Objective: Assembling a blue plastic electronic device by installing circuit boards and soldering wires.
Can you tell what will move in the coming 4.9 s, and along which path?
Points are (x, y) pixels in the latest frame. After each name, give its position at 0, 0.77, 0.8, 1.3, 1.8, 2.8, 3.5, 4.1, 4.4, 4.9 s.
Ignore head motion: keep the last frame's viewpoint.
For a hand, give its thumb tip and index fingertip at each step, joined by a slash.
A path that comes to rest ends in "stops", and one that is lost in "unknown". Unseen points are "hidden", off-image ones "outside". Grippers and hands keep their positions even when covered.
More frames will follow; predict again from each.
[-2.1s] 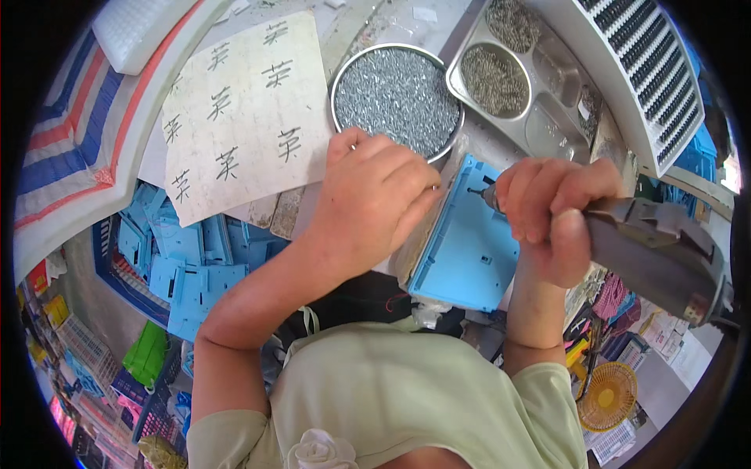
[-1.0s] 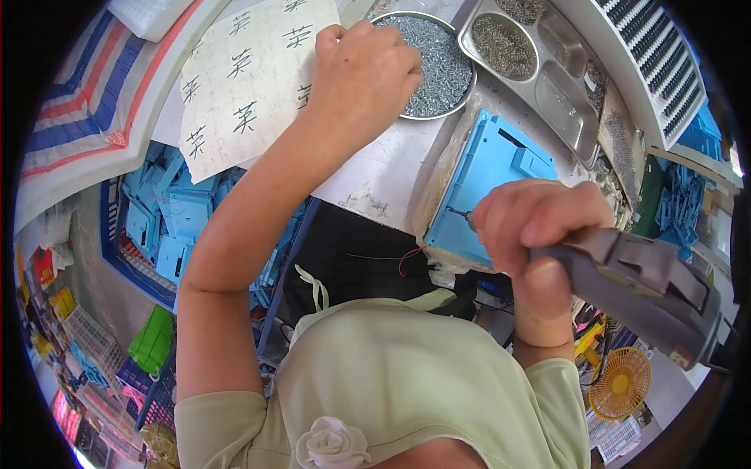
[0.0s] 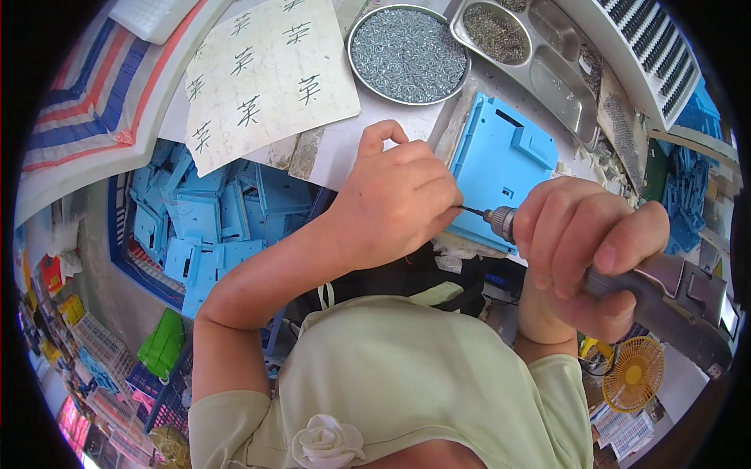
gray electric screwdriver: (634, 279) (654, 305) (656, 302) (642, 232) (658, 287) (659, 119) hidden hidden hidden (706, 147)
closed blue plastic device: (502, 174) (510, 178) (511, 180) (502, 178) (491, 186) hidden hidden hidden hidden hidden
open blue casing with circuit board and black insert: hidden hidden hidden hidden hidden hidden hidden (206, 359) (176, 386) (208, 214)
open blue casing with circuit board and gray insert: hidden hidden hidden hidden hidden hidden hidden (198, 380) (188, 407) (282, 127)
left hand: (442, 212)/(455, 201) (466, 181)/(499, 171) (484, 190)/(514, 183) (486, 202)/(508, 188) (508, 149)/(517, 125) (219, 335)/(217, 350) (229, 335)/(231, 344) (208, 382)/(214, 380) (193, 399)/(198, 400) (159, 227)/(185, 215)
right hand: (618, 331)/(613, 259) (615, 316)/(614, 272) (645, 315)/(647, 272) (629, 209)/(624, 186) (666, 289)/(666, 253) (695, 116)/(683, 119) unknown

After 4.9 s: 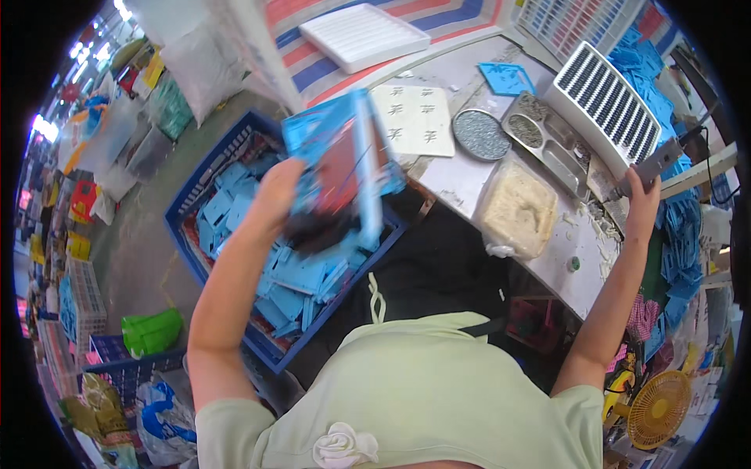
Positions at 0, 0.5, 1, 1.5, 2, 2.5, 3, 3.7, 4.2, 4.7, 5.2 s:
gray electric screwdriver: (651, 168) (624, 146) stops
open blue casing with circuit board and black insert: (337, 174) (436, 101) (427, 77) (547, 210) (508, 212) (514, 202) stops
open blue casing with circuit board and gray insert: (385, 164) (364, 103) (381, 110) stops
left hand: (302, 158)/(316, 169) (392, 99)/(401, 103) (404, 103)/(420, 105) (512, 214)/(502, 157) (484, 216)/(489, 173) (498, 211)/(504, 192) (506, 213)/(512, 206) (508, 217)/(513, 210) (505, 217)/(511, 208) (500, 257)/(511, 252) (456, 252)/(457, 246)
right hand: (632, 169)/(643, 162) (459, 181)/(457, 162) (444, 96)/(447, 97) (575, 222)/(560, 201) (531, 211)/(542, 204) (527, 212)/(532, 212) (526, 206)/(530, 204) (526, 215)/(528, 210) (531, 225)/(527, 209) (532, 259)/(540, 231) (479, 240)/(488, 217)

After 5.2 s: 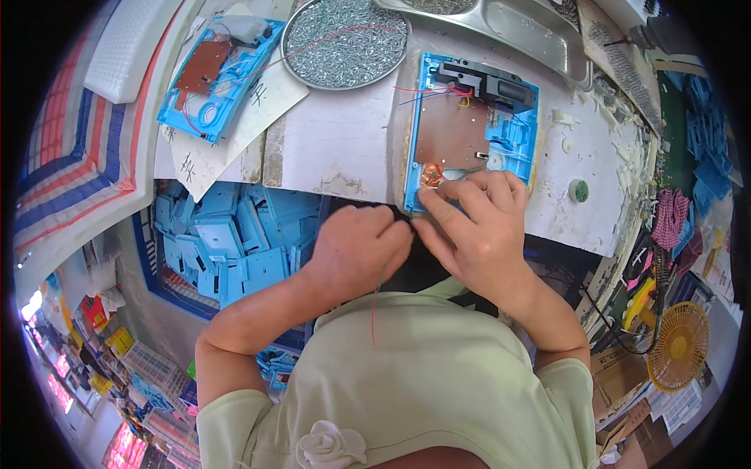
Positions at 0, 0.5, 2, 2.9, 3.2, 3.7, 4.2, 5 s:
white plastic plunger piece: hidden hidden hidden (584, 110) (631, 180) (581, 215) (518, 226) (546, 193)
left hand: (401, 240)/(397, 238) (407, 226)/(409, 212) (404, 220)/(410, 206) (467, 113)/(472, 94) outside (544, 67)/(532, 62) (487, 208)/(488, 203) (498, 156)/(502, 149)
right hand: (425, 224)/(427, 193) (599, 126)/(603, 116) (498, 198)/(498, 184) (585, 135)/(586, 103) (625, 181)/(632, 168) (581, 231)/(596, 209) (522, 241)/(535, 222) (548, 208)/(561, 187)

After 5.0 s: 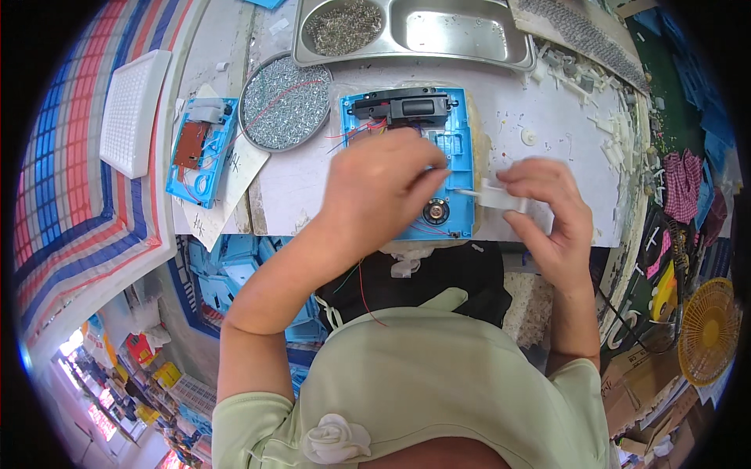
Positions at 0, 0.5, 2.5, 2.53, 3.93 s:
white plastic plunger piece: (498, 197) (448, 180) hidden hidden hidden
left hand: (437, 172)/(436, 165) (418, 168)/(407, 166) (556, 202)/(527, 209) (559, 205)/(531, 212) (483, 200)/(497, 190)
right hand: (507, 212)/(511, 187) (474, 194)/(464, 169) (552, 202)/(556, 153) (557, 206)/(560, 156) (565, 197)/(562, 171)

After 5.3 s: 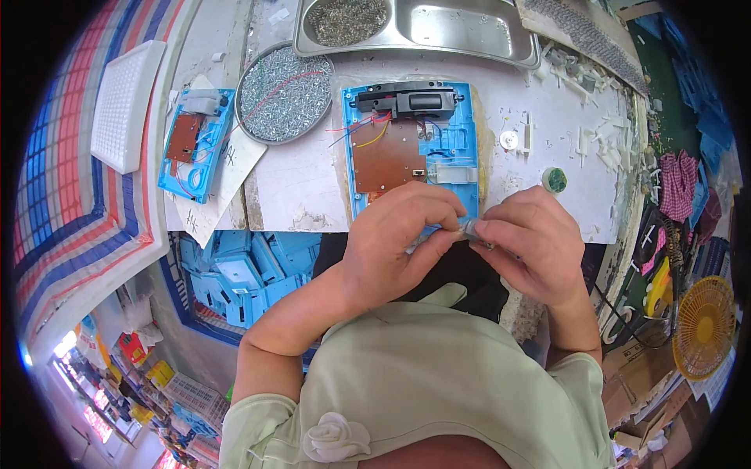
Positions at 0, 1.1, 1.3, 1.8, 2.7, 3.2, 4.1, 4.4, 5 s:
small silver motor: (474, 230) (461, 140) stops
black-handled soldering iron: hidden hidden hidden hidden hidden (671, 275) (681, 278) (660, 308) (550, 204)
left hand: (450, 234)/(450, 223) (406, 216)/(415, 200) (383, 182)/(383, 154) (386, 145)/(379, 129) (417, 154)/(426, 137) (432, 149)/(443, 138) (442, 146)/(445, 137) (436, 145)/(440, 136) (438, 155)/(445, 145)
right hand: (476, 242)/(480, 223) (472, 154)/(471, 129) (471, 150)/(470, 127) (466, 146)/(464, 120) (454, 156)/(454, 139) (519, 172)/(532, 165) (684, 292)/(686, 276) (662, 322)/(661, 315) (523, 230)/(537, 208)

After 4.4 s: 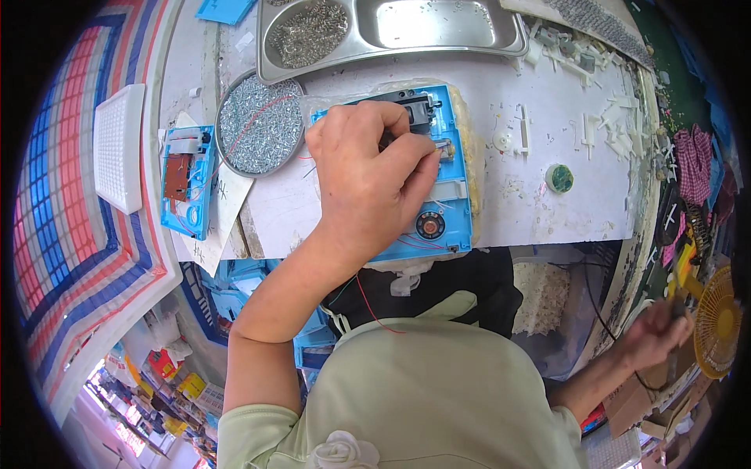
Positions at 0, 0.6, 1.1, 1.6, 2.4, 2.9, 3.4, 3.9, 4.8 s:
black-handled soldering iron: (677, 311) (544, 238) (544, 231) (534, 231) (548, 233) (557, 229) (556, 216) (558, 195) (546, 214)
left hand: (425, 158)/(426, 150) (428, 169)/(432, 160) (426, 174)/(432, 163) (427, 172)/(431, 164) (427, 171)/(431, 162) (420, 173)/(431, 159) (409, 161)/(417, 141) (426, 160)/(434, 148) (424, 159)/(434, 143)
right hand: (679, 324)/(678, 316) (525, 247)/(539, 222) (524, 240)/(538, 215) (516, 237)/(530, 217) (529, 238)/(543, 216) (528, 236)/(544, 215) (533, 225)/(549, 203) (533, 216)/(550, 190) (518, 224)/(533, 200)

